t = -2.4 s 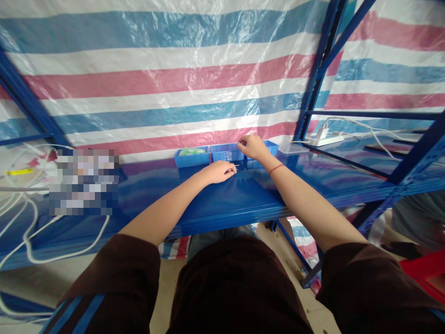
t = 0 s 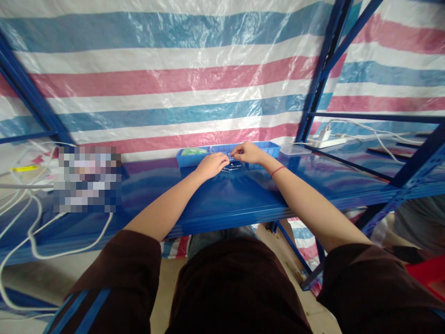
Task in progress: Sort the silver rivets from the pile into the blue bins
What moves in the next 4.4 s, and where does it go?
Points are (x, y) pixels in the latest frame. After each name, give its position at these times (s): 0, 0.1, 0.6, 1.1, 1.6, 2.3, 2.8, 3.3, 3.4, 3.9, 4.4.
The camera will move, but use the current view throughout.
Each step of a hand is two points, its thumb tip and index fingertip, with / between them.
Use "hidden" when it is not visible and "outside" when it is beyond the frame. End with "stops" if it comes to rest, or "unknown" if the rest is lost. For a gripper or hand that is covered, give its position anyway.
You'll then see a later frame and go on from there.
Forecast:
silver rivet: (229, 157) (229, 153) (227, 147) (228, 149) (231, 147) (244, 142) hidden hidden hidden hidden hidden
left hand: (229, 163)/(230, 164) (228, 154)/(230, 155) (224, 148)/(224, 152) (232, 154)/(231, 158) (227, 152)/(225, 153) (225, 169)/(226, 171) (228, 157)/(228, 158) (228, 153)/(228, 153) (228, 152)/(227, 153) (227, 156)/(226, 154) (228, 170)/(229, 172)
right hand: (236, 157)/(232, 157) (229, 162)/(228, 159) (226, 148)/(230, 152) (228, 148)/(228, 149) (233, 147)/(232, 150) (247, 142)/(247, 147) (232, 160)/(229, 159) (233, 160)/(230, 161) (231, 160)/(230, 162) (232, 149)/(231, 149) (259, 141)/(264, 134)

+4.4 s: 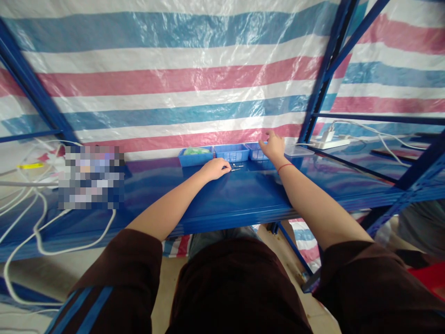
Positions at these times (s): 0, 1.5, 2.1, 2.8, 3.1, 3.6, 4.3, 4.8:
silver rivet: hidden (231, 162) (230, 153) (230, 152) (252, 139) hidden hidden hidden
silver rivet: hidden hidden hidden hidden hidden (226, 169) (233, 158) (230, 149)
left hand: (230, 170)/(231, 172) (231, 164)/(232, 163) (229, 157)/(231, 161) (226, 154)/(225, 152) (227, 160)/(226, 160) (220, 168)/(222, 168) (233, 163)/(231, 163) (231, 154)/(230, 158)
right hand: (262, 141)/(266, 134) (234, 162)/(231, 163) (230, 153)/(230, 154) (232, 153)/(232, 155) (254, 139)/(253, 143) (238, 161)/(240, 161) (235, 153)/(231, 156) (227, 150)/(229, 151)

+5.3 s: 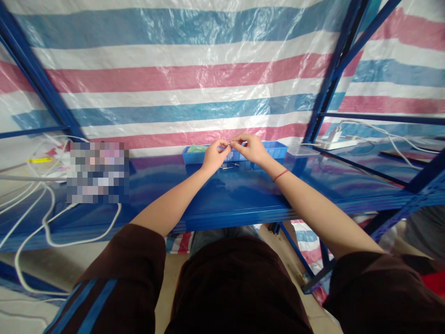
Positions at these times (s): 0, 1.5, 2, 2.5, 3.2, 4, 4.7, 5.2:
silver rivet: hidden (234, 165) (233, 159) (230, 153) (229, 151) (269, 142) hidden hidden
left hand: (231, 147)/(229, 147) (235, 170)/(232, 166) (233, 169)/(232, 165) (236, 160)/(234, 161) (236, 158)/(235, 158) (228, 168)/(227, 169) (228, 162)/(230, 164) (233, 157)/(233, 158)
right hand: (232, 144)/(231, 145) (236, 165)/(231, 167) (239, 161)/(231, 161) (232, 154)/(230, 156) unknown

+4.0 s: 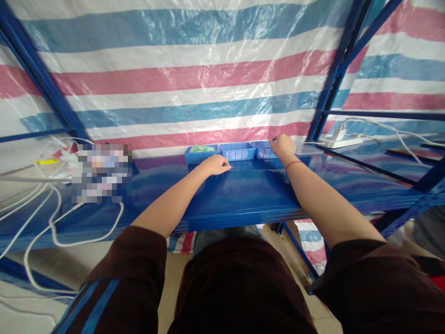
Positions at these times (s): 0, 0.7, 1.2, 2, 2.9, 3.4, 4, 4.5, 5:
silver rivet: hidden (233, 160) (236, 152) (270, 138) hidden hidden hidden hidden hidden
silver rivet: hidden hidden (234, 174) (234, 174) (242, 170) (238, 168) (238, 163) (238, 154) (238, 150)
left hand: (230, 168)/(229, 169) (230, 162)/(232, 164) (235, 157)/(236, 157) (242, 174)/(241, 168) (239, 170)/(242, 172) (235, 168)/(239, 166) (236, 163)/(236, 165) (237, 154)/(238, 154) (236, 152)/(236, 155)
right hand: (273, 139)/(274, 141) (237, 164)/(235, 164) (234, 153)/(237, 154) (270, 140)/(269, 139) (248, 157)/(246, 156) (242, 172)/(239, 171) (241, 168)/(240, 168) (236, 163)/(235, 164) (238, 147)/(240, 153)

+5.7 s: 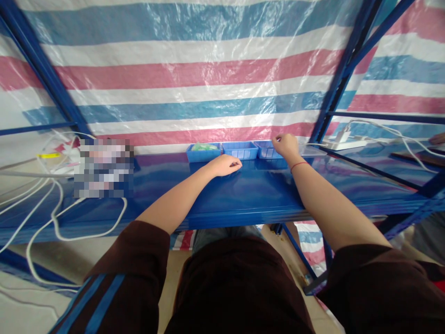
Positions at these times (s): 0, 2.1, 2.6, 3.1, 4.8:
blue plastic bin: (204, 153) (204, 153) (204, 153) (204, 153) (206, 168)
bunch of green plastic packets: (204, 148) (204, 148) (204, 148) (204, 148) (206, 161)
right hand: (275, 139)/(275, 141) (241, 165)/(237, 166) (243, 166)/(238, 167) (240, 165)/(236, 165) (222, 173)/(223, 156)

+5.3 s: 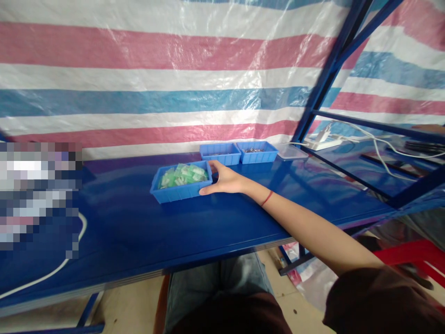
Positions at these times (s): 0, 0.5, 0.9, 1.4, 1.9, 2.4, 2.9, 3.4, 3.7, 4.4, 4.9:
blue plastic bin: (181, 183) (211, 168) (214, 167) (228, 167) (203, 125) (164, 155) (176, 158) (172, 157) stops
bunch of green plastic packets: (182, 175) (205, 164) (198, 181) (215, 187) (226, 182) (211, 183) (213, 184) (210, 182) (211, 183) (224, 171) (191, 156)
right hand: (203, 193)/(204, 164) (223, 169)/(217, 139) (211, 162)/(204, 138) (221, 172)/(208, 149) (207, 141)/(206, 70) (230, 200)/(223, 172) (232, 199)/(228, 173) (219, 196)/(217, 168) (216, 189)/(209, 170) (239, 156)/(237, 148) (190, 153)/(186, 148)

